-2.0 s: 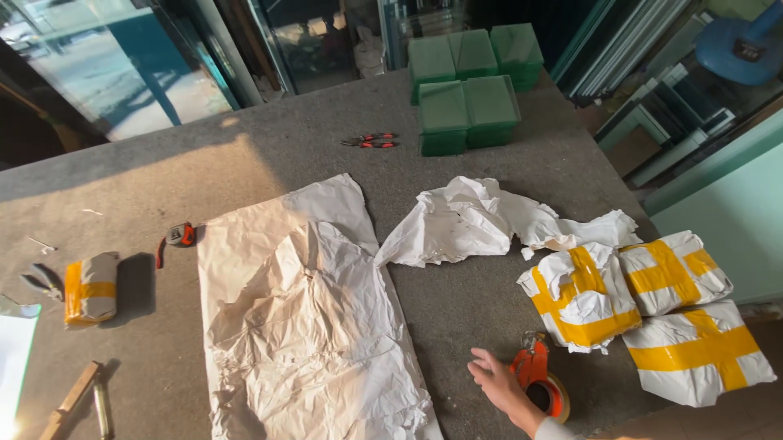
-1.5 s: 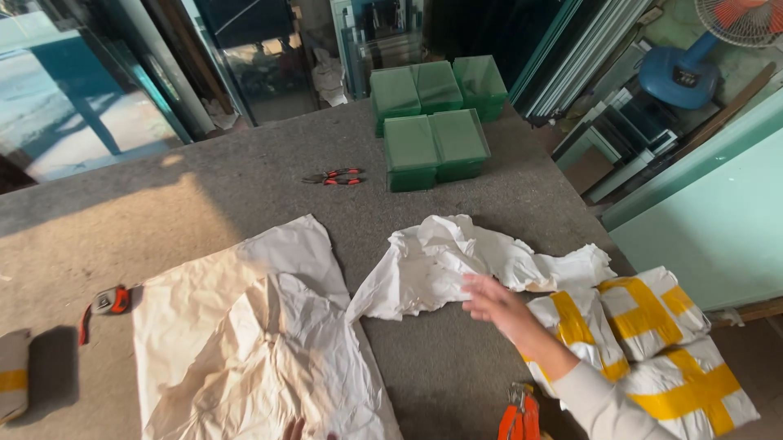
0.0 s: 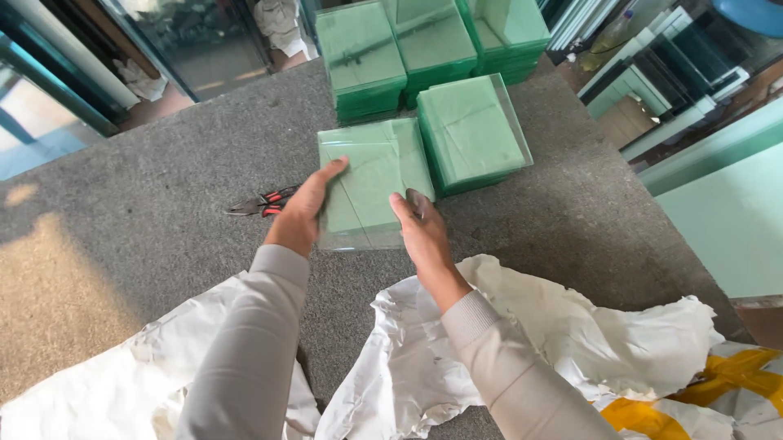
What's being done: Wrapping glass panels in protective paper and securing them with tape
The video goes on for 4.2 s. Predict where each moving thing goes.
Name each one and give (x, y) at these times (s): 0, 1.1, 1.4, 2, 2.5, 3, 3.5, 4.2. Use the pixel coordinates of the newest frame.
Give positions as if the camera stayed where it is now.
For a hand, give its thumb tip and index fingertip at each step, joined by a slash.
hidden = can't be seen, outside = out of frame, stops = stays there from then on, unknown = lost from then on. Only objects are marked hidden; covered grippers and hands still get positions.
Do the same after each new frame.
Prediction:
stack of green glass panels: (371, 181) outside outside outside outside outside outside outside
left hand: (363, 152)/(351, 172) outside outside outside outside outside outside outside
right hand: (392, 192)/(411, 192) outside outside outside outside outside outside outside

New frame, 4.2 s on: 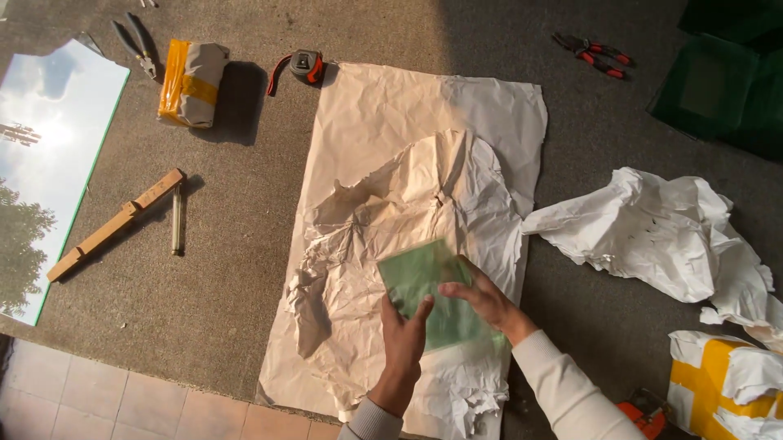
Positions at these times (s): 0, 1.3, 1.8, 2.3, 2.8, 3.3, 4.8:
stack of green glass panels: (434, 297) (403, 266) stops
stack of green glass panels: (706, 86) (706, 86) (706, 86) (707, 87) (679, 97) (676, 105) (592, 362)
right hand: (442, 289)/(442, 259) (489, 223)/(485, 205) (746, 139)/(749, 142) (731, 122)/(724, 124) (719, 120)/(703, 128) (693, 135)/(697, 134) (588, 365)/(633, 352)

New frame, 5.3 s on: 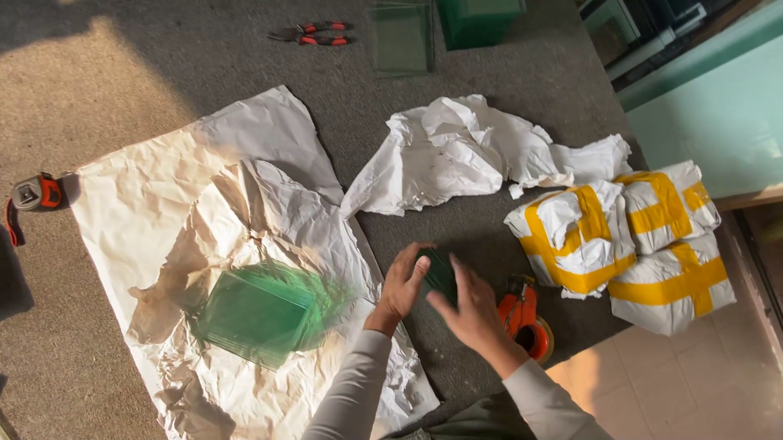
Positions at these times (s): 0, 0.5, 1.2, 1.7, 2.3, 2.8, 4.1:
stack of green glass panels: (439, 275) (452, 290) (429, 271) (450, 288) (258, 326) (243, 324) (264, 312)
left hand: (425, 254)/(436, 242) (417, 249)/(439, 243) (404, 251)/(422, 234) (409, 297)/(411, 300) (183, 404)/(193, 374) (157, 391)/(175, 358) (175, 263)/(205, 264)
right hand: (427, 293)/(451, 256) (530, 319)/(504, 290) (422, 295)/(443, 266) (442, 292)/(443, 276) (227, 340)/(227, 305) (201, 337)/(206, 311) (287, 292)/(288, 310)

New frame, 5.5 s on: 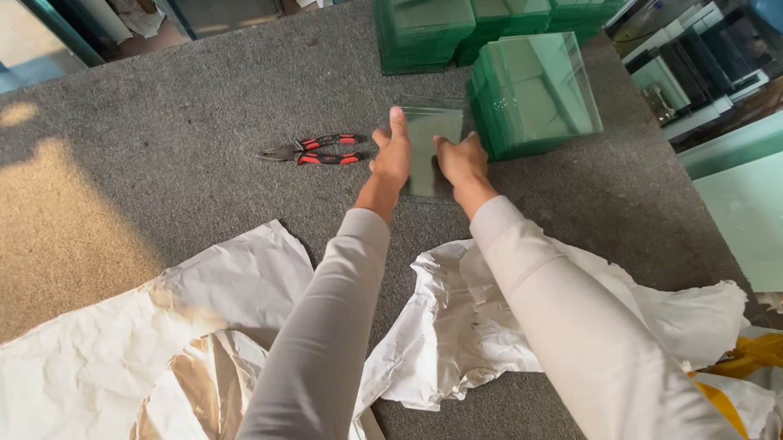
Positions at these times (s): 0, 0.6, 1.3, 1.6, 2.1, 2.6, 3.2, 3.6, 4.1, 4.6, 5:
thin stack of green glass panels: (429, 149) (461, 345) outside outside outside outside outside outside outside outside outside
left hand: (397, 106)/(386, 131) (410, 433)/(409, 359) outside outside outside outside outside outside outside outside outside
right hand: (432, 136)/(462, 137) (478, 359)/(491, 328) outside outside outside outside outside outside outside outside outside

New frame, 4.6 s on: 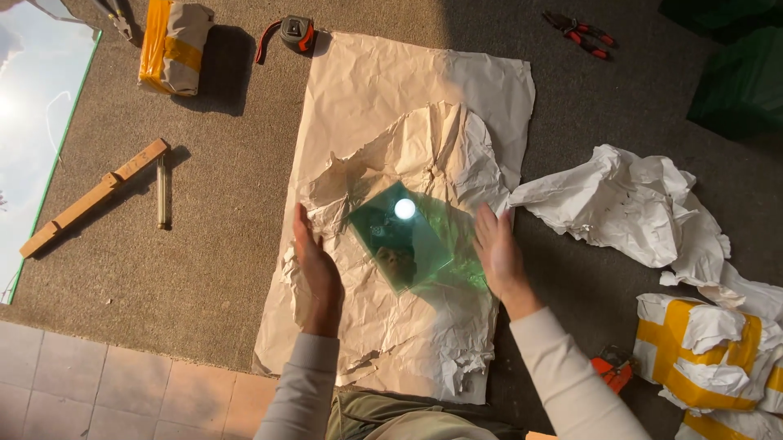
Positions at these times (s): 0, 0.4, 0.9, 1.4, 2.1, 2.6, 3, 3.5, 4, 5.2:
thin stack of green glass panels: (400, 236) (398, 236) (396, 226) (397, 200) stops
crumpled white wrapping paper: (394, 244) (394, 244) (394, 244) (394, 244) (396, 262) (394, 259) (386, 232) (381, 214) (386, 211) (403, 182)
large rectangular white paper sheet: (398, 214) (398, 214) (398, 214) (398, 214) (400, 228) (390, 223) (389, 200) (392, 181) (396, 178) (411, 166)
left hand: (298, 218)/(302, 204) (327, 223)/(343, 207) (326, 216)/(353, 197) (359, 371)/(354, 339) (440, 413)/(449, 353) (403, 409)/(437, 348) (333, 357)/(348, 344) (426, 299)/(422, 272) (406, 270)/(403, 236) (345, 91)/(326, 84)
right hand: (507, 208)/(484, 204) (414, 180)/(413, 192) (419, 179)/(419, 186) (487, 360)/(496, 346) (454, 372)/(472, 365) (482, 326)/(458, 319) (451, 282)/(446, 281) (411, 230)/(425, 230) (395, 255)/(386, 229) (374, 246)/(369, 205)

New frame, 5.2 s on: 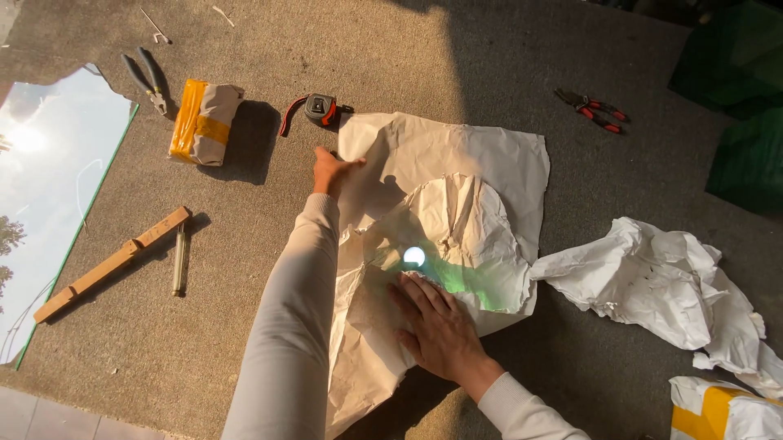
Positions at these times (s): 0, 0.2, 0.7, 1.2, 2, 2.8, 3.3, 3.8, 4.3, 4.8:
crumpled white wrapping paper: (422, 257) (424, 263) (440, 274) (423, 263) (419, 266) (417, 266) (415, 265) (418, 263) (423, 263) (427, 257)
large rectangular white paper sheet: (428, 232) (430, 232) (439, 266) (428, 236) (423, 250) (420, 248) (421, 249) (419, 246) (420, 244) (413, 243)
left hand: (366, 162)/(347, 155) (379, 167)/(370, 165) (417, 256)/(413, 258) (346, 236)/(312, 197) (367, 237)/(363, 225) (381, 240)/(371, 246) (372, 239)/(369, 201) (379, 235)/(379, 233) (401, 256)/(408, 238) (394, 291)/(398, 243)
right hand: (395, 330)/(390, 287) (397, 331)/(393, 287) (398, 336)/(393, 290) (399, 332)/(393, 287) (396, 331)/(391, 286) (396, 329)/(391, 284) (397, 331)/(390, 286) (394, 328)/(389, 284) (396, 318)/(390, 282) (401, 285)/(394, 278)

